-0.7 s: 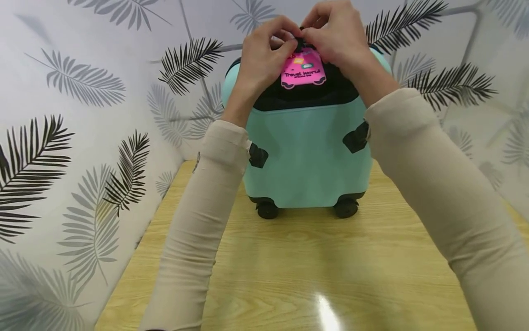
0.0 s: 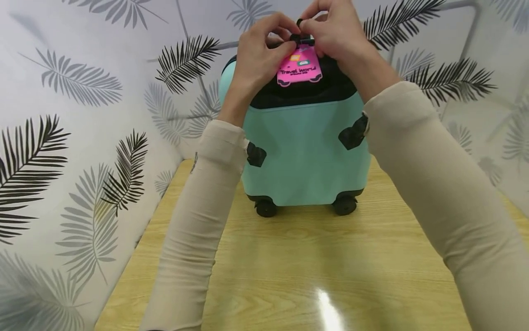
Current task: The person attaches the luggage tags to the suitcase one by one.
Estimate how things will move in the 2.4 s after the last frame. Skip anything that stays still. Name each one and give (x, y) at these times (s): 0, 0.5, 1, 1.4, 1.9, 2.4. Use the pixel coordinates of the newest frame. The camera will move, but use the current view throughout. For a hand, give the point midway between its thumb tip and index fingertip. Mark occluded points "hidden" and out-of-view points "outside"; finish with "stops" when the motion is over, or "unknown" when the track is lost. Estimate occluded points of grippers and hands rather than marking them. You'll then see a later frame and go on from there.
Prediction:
left hand: (294, 48) (294, 48) (292, 48) (292, 46) (289, 45) (282, 34)
right hand: (299, 35) (300, 31) (295, 37) (299, 30) (302, 23) outside

